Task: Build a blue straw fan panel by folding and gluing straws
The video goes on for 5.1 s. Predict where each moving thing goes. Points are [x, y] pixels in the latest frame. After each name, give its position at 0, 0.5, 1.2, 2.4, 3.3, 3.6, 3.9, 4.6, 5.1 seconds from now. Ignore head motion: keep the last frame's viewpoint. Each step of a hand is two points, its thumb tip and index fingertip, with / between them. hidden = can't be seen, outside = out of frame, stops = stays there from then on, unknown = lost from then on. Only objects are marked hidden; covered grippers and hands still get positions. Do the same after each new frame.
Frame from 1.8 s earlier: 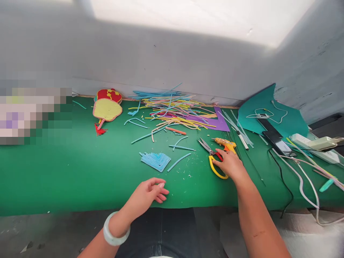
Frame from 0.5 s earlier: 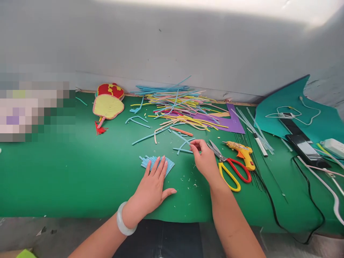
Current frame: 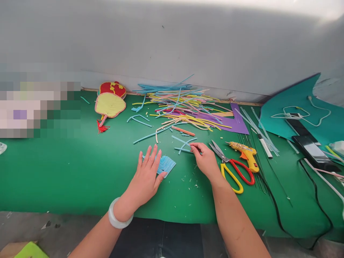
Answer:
short blue straw: [182, 140] [181, 142] [181, 140] [165, 154] [166, 174] [168, 176] [167, 187] [165, 181] [166, 181]
left hand: [165, 174]/[163, 153] [166, 185]/[161, 161] [161, 174]/[163, 155] [163, 156]/[164, 155] [161, 169]/[162, 171] [161, 171]/[163, 174] [166, 178]/[165, 183] [160, 175]/[161, 178] [153, 161]/[153, 163]
right hand: [192, 146]/[188, 147] [191, 147]/[188, 147] [191, 147]/[188, 146] [178, 156]/[175, 155] [173, 171]/[173, 172] [173, 176]/[171, 179] [173, 186]/[169, 192] [181, 166]/[178, 163] [180, 164]/[179, 165]

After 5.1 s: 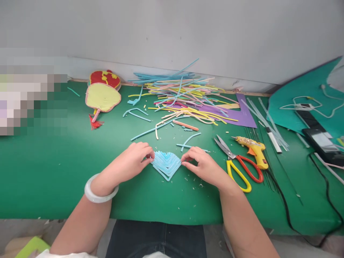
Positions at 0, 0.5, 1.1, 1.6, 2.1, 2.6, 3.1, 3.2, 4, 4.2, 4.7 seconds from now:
short blue straw: [168, 181] [168, 181] [169, 180] [180, 161] [186, 142] [191, 139] hidden hidden hidden hidden hidden
long blue straw: [151, 130] [151, 130] [151, 130] [151, 130] [151, 130] [151, 130] [151, 130] [151, 130] [151, 130] [151, 130] [155, 125]
pair of blue straw offcuts: [187, 144] [187, 144] [187, 144] [187, 144] [187, 144] [183, 145] [160, 134] [156, 132] [129, 120] stops
left hand: [153, 160]/[153, 162] [145, 142]/[146, 142] [146, 140]/[146, 141] [146, 140]/[146, 141] [145, 139]/[145, 139] [148, 140]/[150, 141] [167, 159]/[177, 149] [166, 157]/[173, 153] [128, 123]/[121, 115] [144, 133]/[142, 131] [139, 135]/[138, 138]
right hand: [183, 162]/[182, 163] [192, 156]/[188, 157] [181, 166]/[181, 167] [196, 154]/[196, 157] [189, 144]/[190, 136] [191, 142]/[191, 145] [177, 157]/[171, 159] [177, 156]/[170, 156] [190, 144]/[185, 139] [192, 143]/[186, 140] [194, 142]/[188, 141]

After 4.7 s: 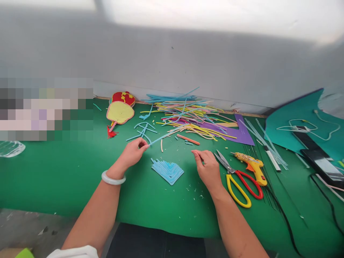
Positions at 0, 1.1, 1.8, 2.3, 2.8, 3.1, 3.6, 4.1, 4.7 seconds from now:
long blue straw: [163, 137] [204, 166] [194, 154] [207, 151] [187, 186] [186, 185] [186, 185] [185, 182] [185, 180]
pair of blue straw offcuts: [142, 133] [150, 143] [150, 137] [137, 132] [134, 137] stops
left hand: [149, 145]/[147, 147] [151, 152]/[154, 151] [153, 148]/[158, 143] [145, 139]/[144, 134] [155, 184]/[161, 177] [169, 213]/[174, 198] [171, 210]/[173, 191] [171, 206]/[172, 190] [170, 205]/[172, 189]
right hand: [195, 154]/[190, 152] [183, 164]/[178, 159] [195, 156]/[192, 152] [208, 151]/[206, 150] [181, 181]/[178, 182] [178, 187]/[176, 189] [179, 194]/[173, 188] stops

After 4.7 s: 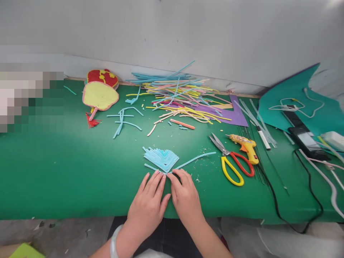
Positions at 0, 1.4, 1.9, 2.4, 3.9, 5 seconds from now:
long blue straw: [180, 167] [178, 166] [178, 166] [178, 166] [140, 176] [148, 172]
left hand: [166, 193]/[167, 178] [167, 193]/[168, 177] [167, 193]/[169, 176] [167, 192]/[168, 177] [158, 194]/[159, 196] [167, 194]/[167, 179]
right hand: [175, 181]/[168, 175] [176, 182]/[166, 174] [176, 182]/[167, 175] [176, 182]/[167, 175] [178, 182]/[173, 180] [173, 180]/[168, 172]

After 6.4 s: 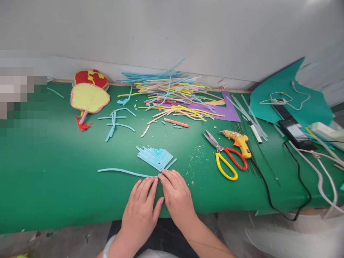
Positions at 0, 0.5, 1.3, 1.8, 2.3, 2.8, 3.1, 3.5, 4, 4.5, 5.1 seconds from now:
long blue straw: [139, 175] [139, 175] [137, 173] [138, 169] [141, 160] [142, 160] [140, 164] [128, 162] [129, 162] [129, 162] [134, 164]
left hand: [158, 195]/[159, 180] [158, 195]/[158, 180] [159, 195]/[157, 179] [161, 194]/[158, 177] [162, 192]/[158, 175] [161, 191]/[159, 174] [154, 187]/[158, 171] [154, 165]/[159, 156] [154, 168]/[160, 160] [156, 168]/[160, 160] [159, 174]/[163, 170]
right hand: [165, 183]/[157, 176] [166, 183]/[157, 176] [166, 182]/[159, 176] [167, 183]/[158, 176] [168, 184]/[159, 176] [168, 184]/[158, 176] [168, 184]/[158, 175] [168, 182]/[159, 176] [168, 182]/[160, 176] [170, 182]/[162, 175] [175, 178]/[168, 171]

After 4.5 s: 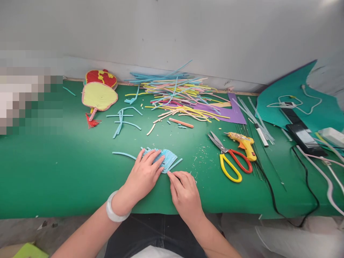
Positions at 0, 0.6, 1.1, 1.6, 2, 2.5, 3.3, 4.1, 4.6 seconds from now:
long blue straw: [135, 158] [140, 161] [144, 163] [143, 164] [143, 164] [143, 164] [143, 165] [147, 168] [146, 165]
left hand: [161, 166]/[164, 158] [163, 171]/[168, 168] [170, 187]/[170, 170] [171, 190]/[169, 171] [170, 189]/[169, 171] [170, 189]/[170, 172] [170, 188]/[170, 172] [145, 172]/[149, 167] [138, 163]/[142, 162]
right hand: [173, 180]/[166, 172] [178, 176]/[172, 169] [178, 176]/[173, 168] [177, 175]/[174, 165] [175, 175]/[172, 164] [176, 175]/[172, 165] [177, 175]/[174, 164] [172, 171]/[166, 166] [168, 170]/[160, 160]

